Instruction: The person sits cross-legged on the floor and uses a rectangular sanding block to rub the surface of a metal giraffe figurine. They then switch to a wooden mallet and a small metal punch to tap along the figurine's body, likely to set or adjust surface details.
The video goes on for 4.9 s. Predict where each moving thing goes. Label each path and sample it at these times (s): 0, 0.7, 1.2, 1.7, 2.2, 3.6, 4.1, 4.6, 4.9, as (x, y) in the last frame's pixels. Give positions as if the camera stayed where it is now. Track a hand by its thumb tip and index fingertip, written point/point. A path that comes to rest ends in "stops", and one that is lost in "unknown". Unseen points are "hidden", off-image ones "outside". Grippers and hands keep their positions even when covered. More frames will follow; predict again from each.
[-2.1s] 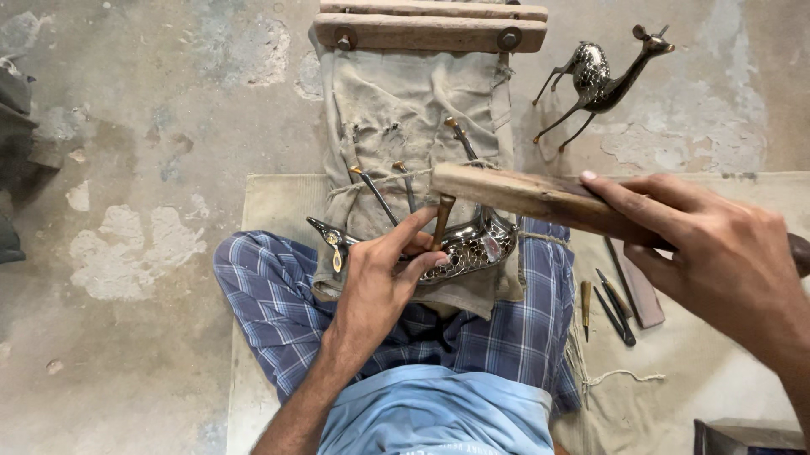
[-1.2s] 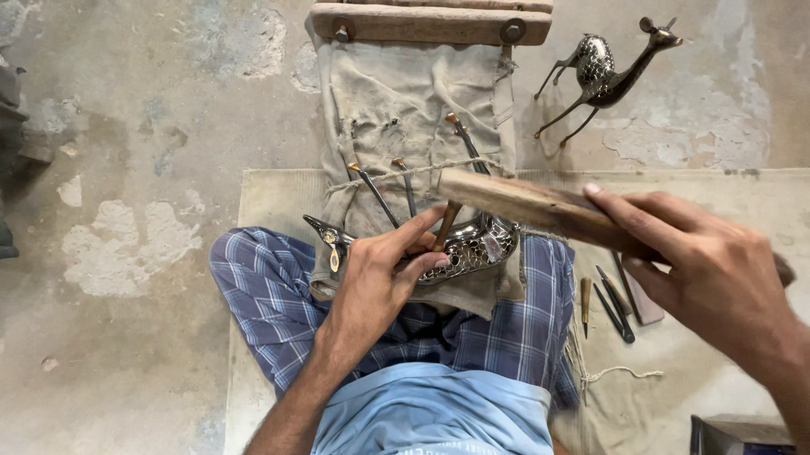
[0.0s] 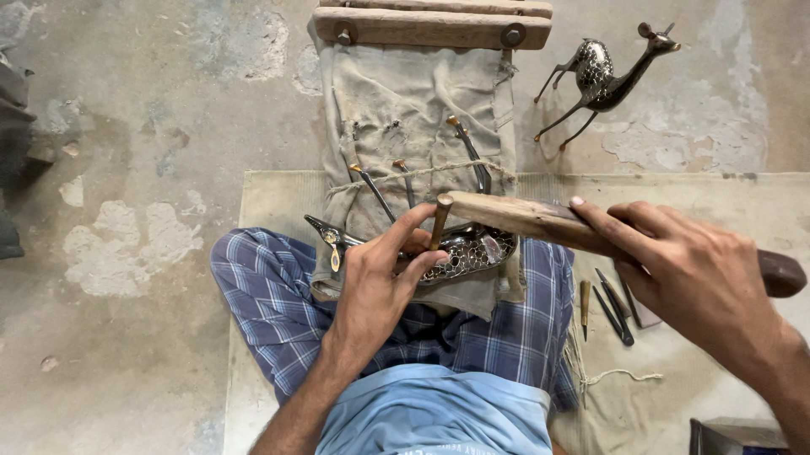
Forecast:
long wooden mallet stick: (620, 236) (611, 213) (596, 245) (603, 222) (618, 234) (605, 242) (612, 240) (587, 262) (599, 261)
small metal punch: (438, 224) (447, 223) (451, 228) (448, 228) (449, 233) (458, 234) (461, 233) (461, 237) (447, 226)
left hand: (442, 258)/(431, 207) (447, 260)/(441, 209) (444, 262)/(447, 210) (441, 258)/(444, 206) (441, 261)/(447, 207) (444, 264)/(457, 216) (445, 265)/(462, 219) (443, 266)/(461, 220) (439, 258)/(442, 205)
right hand: (610, 256)/(587, 210) (617, 252)/(602, 190) (604, 279)/(581, 216) (626, 263)/(614, 197) (630, 266)/(624, 199) (615, 275)/(627, 216) (604, 284)/(622, 222) (598, 285)/(607, 226) (600, 291)/(579, 231)

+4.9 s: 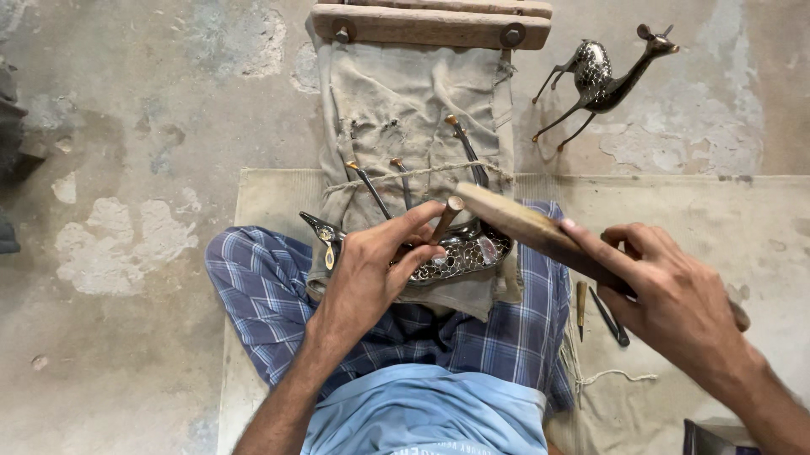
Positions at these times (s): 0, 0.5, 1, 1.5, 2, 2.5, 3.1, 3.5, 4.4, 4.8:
long wooden mallet stick: (595, 257) (611, 208) (613, 221) (608, 238) (609, 188) (620, 206) (660, 269) (614, 272) (570, 297) (598, 303)
small metal punch: (444, 222) (446, 225) (446, 222) (421, 228) (423, 231) (429, 230) (444, 229) (476, 256) stops
left hand: (436, 254)/(439, 201) (437, 255)/(440, 206) (441, 253)/(440, 202) (437, 257)/(415, 214) (434, 258)/(416, 216) (437, 262)/(422, 216) (433, 259)/(448, 207) (440, 272)/(478, 252) stops
right hand: (596, 287)/(575, 227) (616, 257)/(605, 200) (606, 256)/(597, 192) (602, 264)/(572, 210) (617, 209)/(575, 152) (636, 232)/(590, 173) (559, 282)/(577, 267) (561, 311)/(576, 299) (577, 326)/(602, 288) (573, 324)/(599, 292)

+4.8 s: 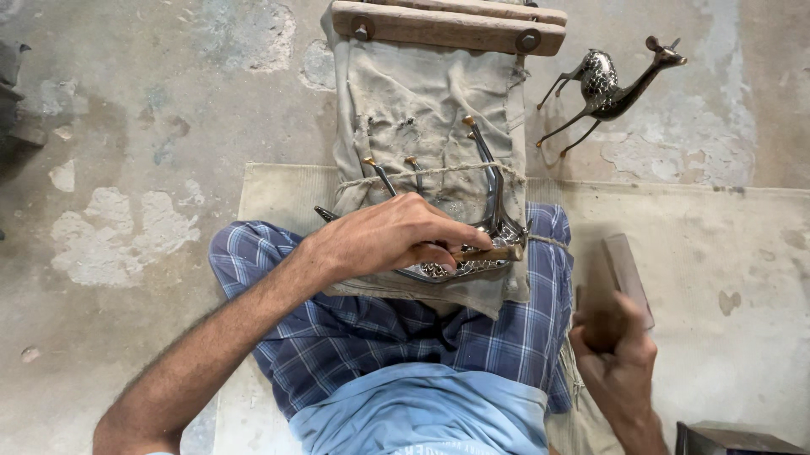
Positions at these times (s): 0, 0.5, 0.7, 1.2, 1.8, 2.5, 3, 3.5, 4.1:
long wooden mallet stick: (600, 303) (566, 301) (567, 302) (578, 305) (560, 311) (573, 320) (582, 291) (614, 342) (565, 280)
small metal punch: (486, 255) (484, 257) (485, 259) (484, 264) (483, 265) (486, 265) (487, 251) (491, 267) (481, 232)
left hand: (452, 270)/(488, 247) (450, 269)/(486, 249) (448, 270)/(486, 252) (446, 271)/(483, 257) (442, 271)/(487, 260) (443, 267)/(488, 257) (448, 263)/(488, 246) (436, 261)/(484, 252) (449, 260)/(483, 222)
right hand: (575, 324)/(602, 292) (574, 330)/(599, 300) (571, 330)/(592, 305) (571, 334)/(599, 308) (563, 336)/(583, 310) (560, 337)/(587, 313) (569, 323)/(591, 292) (567, 331)/(588, 314) (563, 326)/(588, 274)

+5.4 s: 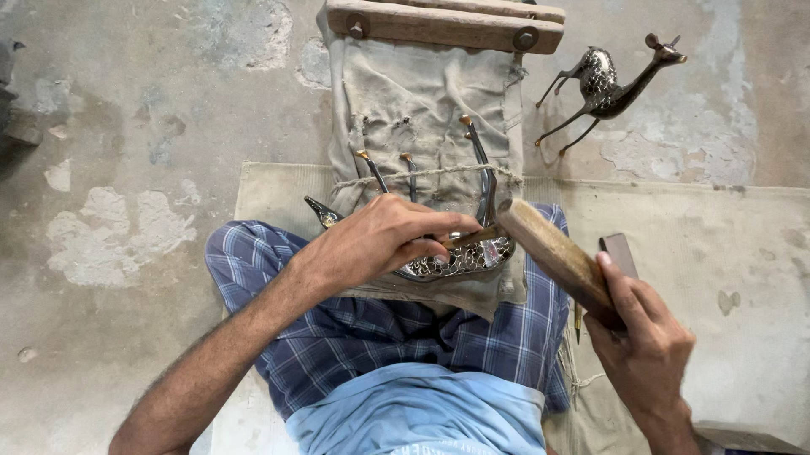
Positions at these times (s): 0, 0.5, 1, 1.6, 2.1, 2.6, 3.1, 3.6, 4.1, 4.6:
long wooden mallet stick: (576, 274) (582, 280) (615, 290) (572, 281) (619, 294) (632, 259) (636, 268) (588, 251) (578, 188) (564, 161)
small metal punch: (473, 238) (478, 239) (479, 243) (477, 244) (477, 245) (477, 230) (477, 230) (395, 211) (403, 220) (391, 205)
left hand: (445, 262)/(477, 229) (441, 259)/(480, 236) (436, 257)/(480, 238) (438, 262)/(478, 241) (440, 255)/(483, 242) (448, 257)/(477, 223) (447, 258)/(477, 221) (408, 242)/(388, 199) (411, 242)/(392, 208) (405, 235)/(385, 196)
right hand: (585, 311)/(618, 262) (583, 316)/(623, 268) (580, 313)/(615, 274) (575, 320)/(607, 275) (578, 317)/(614, 276) (585, 301)/(625, 251) (587, 303)/(614, 245) (593, 284)/(582, 227) (616, 203)/(576, 145) (603, 182)/(556, 110)

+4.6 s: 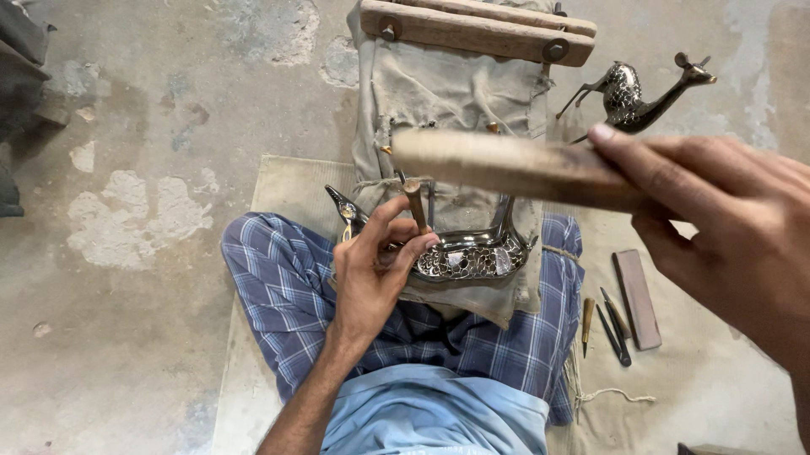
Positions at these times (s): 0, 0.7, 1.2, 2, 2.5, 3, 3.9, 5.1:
long wooden mallet stick: (601, 179) (597, 163) (600, 184) (492, 219) (476, 220) (740, 248) (629, 254) (670, 216)
small metal punch: (418, 210) (419, 206) (401, 225) hidden hidden (407, 220) (474, 232) (473, 227)
left hand: (430, 240)/(412, 200) (434, 238)/(414, 197) (415, 246)/(390, 202) (407, 261)/(386, 247) (408, 259)/(385, 252) (426, 252)/(403, 201) (474, 255)/(472, 213) (468, 250)/(469, 208)
right hand: (637, 203)/(599, 130) (632, 189)/(584, 116) (636, 214)/(586, 155) (560, 246)/(464, 175) (549, 245)/(471, 189) (620, 285)/(650, 258) (639, 300)/(660, 239) (717, 253)/(695, 168)

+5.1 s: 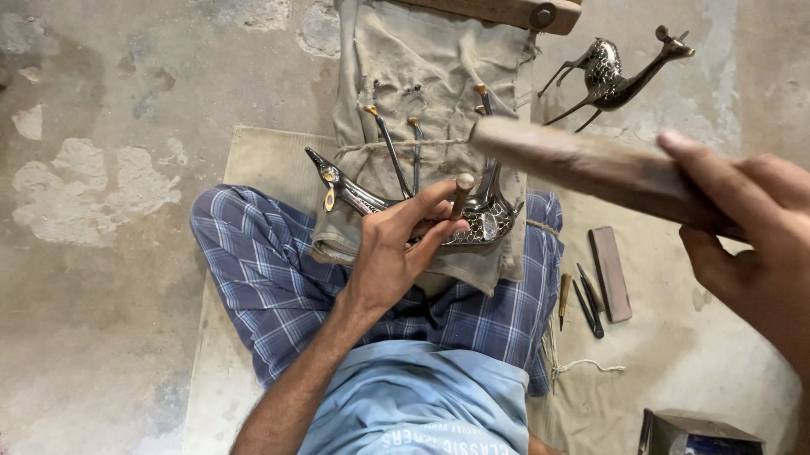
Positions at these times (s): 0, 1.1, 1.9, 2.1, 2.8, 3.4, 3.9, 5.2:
long wooden mallet stick: (652, 187) (644, 189) (666, 172) (665, 184) (634, 200) (657, 191) (630, 193) (626, 207)
right hand: (694, 223)/(678, 137) (687, 205)/(660, 144) (669, 213)/(696, 127) (671, 218)/(670, 145) (672, 220)/(640, 159) (662, 218)/(667, 141) (670, 221)/(644, 150) (667, 235)/(640, 178)

